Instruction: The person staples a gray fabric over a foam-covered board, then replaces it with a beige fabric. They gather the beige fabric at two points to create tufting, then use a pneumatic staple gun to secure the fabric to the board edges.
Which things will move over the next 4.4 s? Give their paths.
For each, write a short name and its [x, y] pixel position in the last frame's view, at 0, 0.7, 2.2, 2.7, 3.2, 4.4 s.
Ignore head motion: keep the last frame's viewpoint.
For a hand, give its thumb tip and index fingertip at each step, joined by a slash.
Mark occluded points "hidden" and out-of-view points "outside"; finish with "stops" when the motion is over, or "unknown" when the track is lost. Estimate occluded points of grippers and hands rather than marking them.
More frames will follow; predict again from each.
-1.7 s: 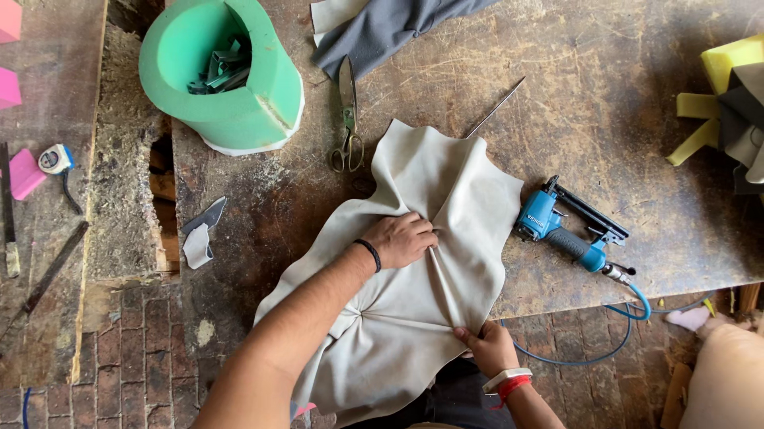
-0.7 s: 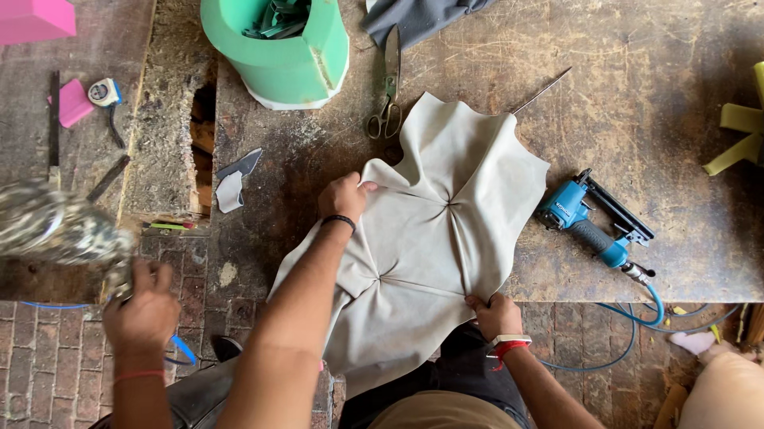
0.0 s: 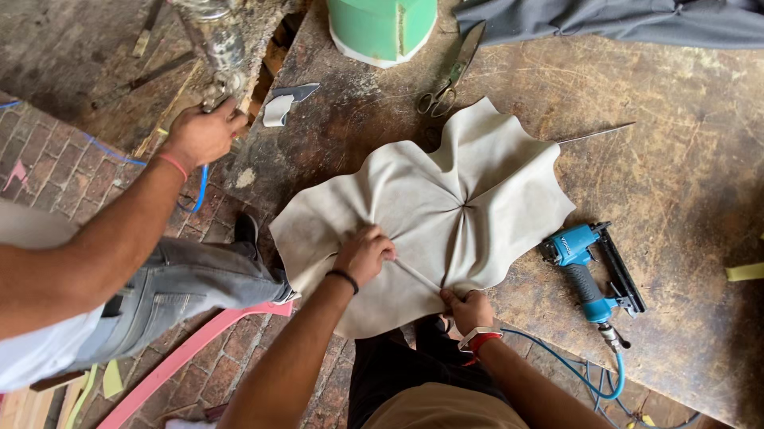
beige fabric-covered foam board: [420, 224] [426, 222] [425, 151] [440, 156] [441, 165] [454, 221]
blue pneumatic staple gun: [591, 272] [591, 272] [591, 272] [569, 244] [456, 207] [593, 274]
left hand: [390, 254]/[390, 255] [393, 302]/[405, 261] [420, 159]/[422, 103] [420, 166]/[419, 115] [402, 163]/[421, 109] [464, 294]/[497, 226]
right hand: [444, 292]/[444, 300] [459, 293]/[458, 299] [485, 209]/[494, 203] [554, 264]/[582, 243] [445, 223]/[457, 214] [555, 260]/[545, 250]

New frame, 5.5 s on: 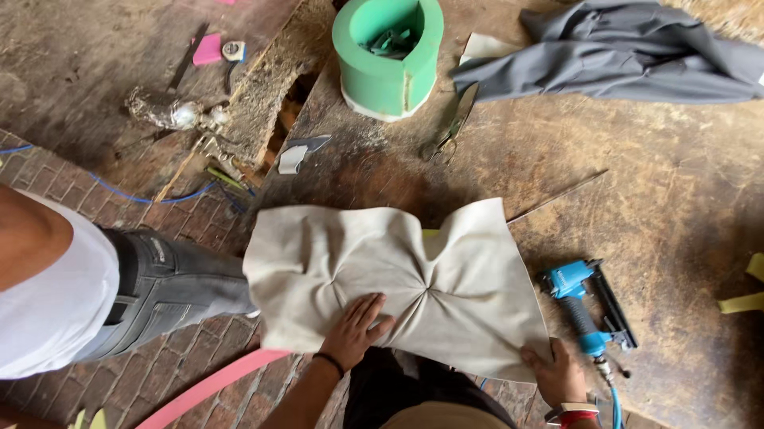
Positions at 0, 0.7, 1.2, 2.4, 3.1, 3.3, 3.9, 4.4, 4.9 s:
beige fabric-covered foam board: [388, 290] [373, 277] [395, 202] [392, 251] [396, 254] [398, 256] [398, 256] [411, 260] [413, 259]
left hand: [367, 328]/[394, 313] [384, 325]/[369, 330] [336, 210]/[327, 177] [348, 305]/[349, 301] [370, 289]/[365, 287] [369, 292]/[367, 290] [372, 292]/[372, 291] [425, 288]/[444, 281] [423, 281]/[439, 270]
right hand: [530, 345]/[544, 340] [372, 249]/[388, 197] [424, 249]/[447, 239] [429, 294]/[441, 287] [423, 306]/[430, 300] [429, 313]/[435, 315] [429, 316]/[435, 321] [445, 313]/[456, 307] [497, 303]/[495, 302]

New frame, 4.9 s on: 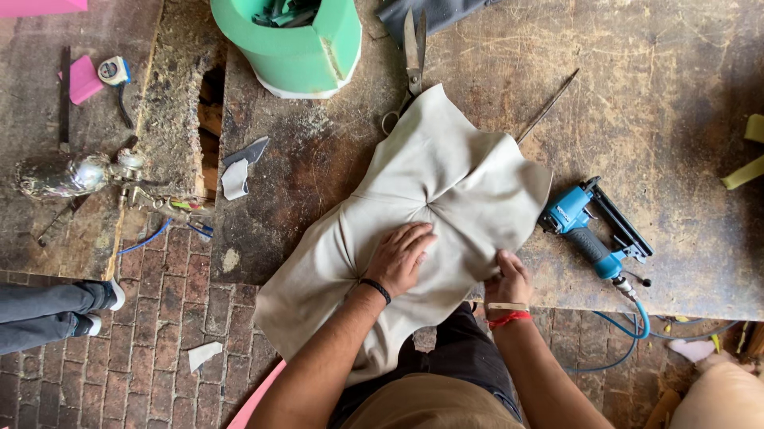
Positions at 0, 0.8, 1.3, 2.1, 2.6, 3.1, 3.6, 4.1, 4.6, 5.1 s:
left hand: [418, 254]/[430, 238] [430, 227]/[441, 221] [430, 228]/[431, 226] [429, 223]/[440, 217] [403, 284]/[410, 259] [356, 350]/[361, 341] [398, 304]/[395, 289] [421, 288]/[442, 268] [435, 288]/[447, 280] [429, 297]/[444, 281]
right hand: [500, 250]/[498, 248] [435, 269]/[442, 252] [446, 273]/[452, 266] [440, 276]/[447, 262] [445, 301]/[454, 282] [434, 277]/[451, 272] [443, 283]/[442, 275] [448, 295]/[448, 284] [509, 222]/[525, 214] [445, 302]/[449, 281]

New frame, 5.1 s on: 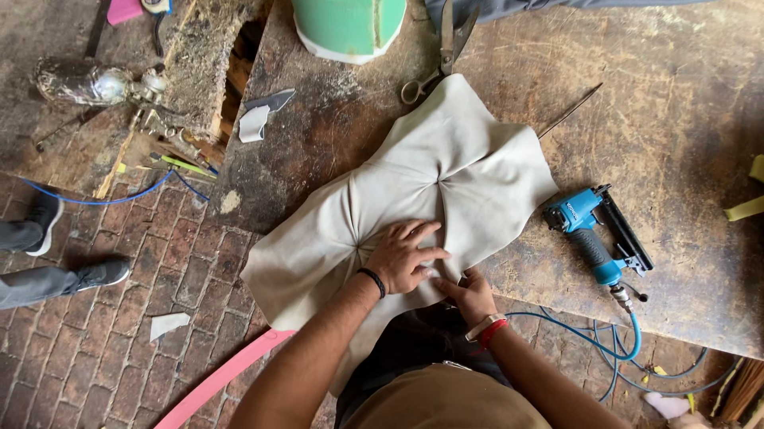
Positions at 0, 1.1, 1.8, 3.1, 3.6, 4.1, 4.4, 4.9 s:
beige fabric-covered foam board: [400, 217] [403, 220] [401, 220] [400, 210] [439, 195] [407, 159] [391, 142] [416, 141]
left hand: [426, 271]/[444, 257] [436, 276]/[455, 242] [436, 276]/[457, 255] [376, 291]/[392, 254] [397, 299]/[384, 234] [372, 196]/[367, 143] [394, 129]/[381, 91] [412, 150]/[401, 89]
right hand: [441, 281]/[447, 263] [443, 281]/[439, 281] [456, 269]/[453, 268] [439, 269]/[449, 275] [473, 224]/[465, 219] [432, 151]/[417, 152] [403, 142]/[389, 131] [443, 205]/[438, 202]

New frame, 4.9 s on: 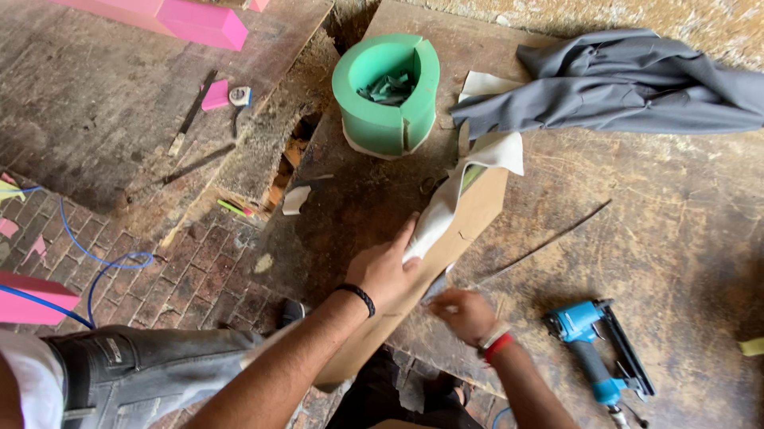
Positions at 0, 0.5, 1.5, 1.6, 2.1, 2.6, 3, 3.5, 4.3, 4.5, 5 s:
beige fabric-covered foam board: [420, 256] [423, 269] [426, 271] [423, 271] [394, 274] [356, 301] [359, 304] [371, 312] [364, 321] stops
blue pneumatic staple gun: [599, 346] [587, 327] [460, 304] [461, 305] [587, 320] [600, 349] stops
left hand: [416, 263]/[412, 213] [421, 268]/[416, 219] [402, 274]/[416, 220] [398, 282]/[414, 224] [364, 306]/[382, 259] [340, 359]/[353, 320] [363, 351]/[361, 323] [417, 320]/[419, 312] [415, 323]/[421, 324] [417, 324]/[418, 326] [421, 321]/[426, 313]
right hand: [445, 305]/[441, 300] [562, 339]/[605, 316] [458, 330]/[460, 317] [458, 331]/[462, 323] [561, 332]/[583, 302] [475, 306]/[486, 303] [485, 331]/[487, 330] [482, 370]/[489, 368] [455, 377]/[462, 363] [462, 382]/[472, 368] [472, 365]/[478, 366]

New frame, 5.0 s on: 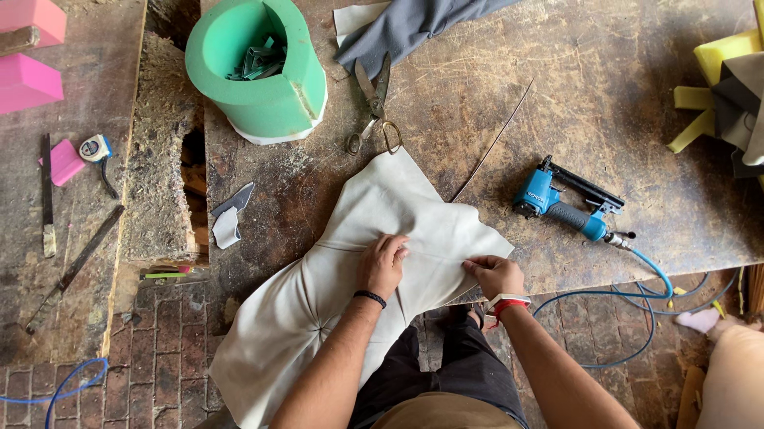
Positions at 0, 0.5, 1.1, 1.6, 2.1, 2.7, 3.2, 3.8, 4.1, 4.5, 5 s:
beige fabric-covered foam board: [358, 286] [356, 280] [368, 261] [303, 238] [330, 252] [330, 261] [330, 275] [332, 271] [340, 271] [346, 262] [389, 226]
blue pneumatic staple gun: [567, 200] [567, 200] [567, 200] [567, 200] [567, 200] [520, 170] [375, 148] [429, 140] [492, 167] [537, 163] outside
left hand: [404, 252]/[405, 243] [383, 325]/[392, 280] [394, 306]/[347, 249] [297, 155]/[306, 138] [323, 157]/[294, 131] [321, 156]/[291, 150] [337, 158]/[300, 157] [341, 163]/[303, 153] [345, 173]/[304, 138] [417, 182]/[403, 141] [376, 22]/outside
right hand: [467, 264]/[472, 262] [462, 252]/[464, 251] [392, 143]/[400, 129] [334, 152]/[344, 144] [347, 170]/[353, 162] [503, 198]/[522, 170] [396, 179]/[396, 167] [434, 171]/[442, 166] [497, 184]/[492, 160] [524, 179]/[531, 180] outside

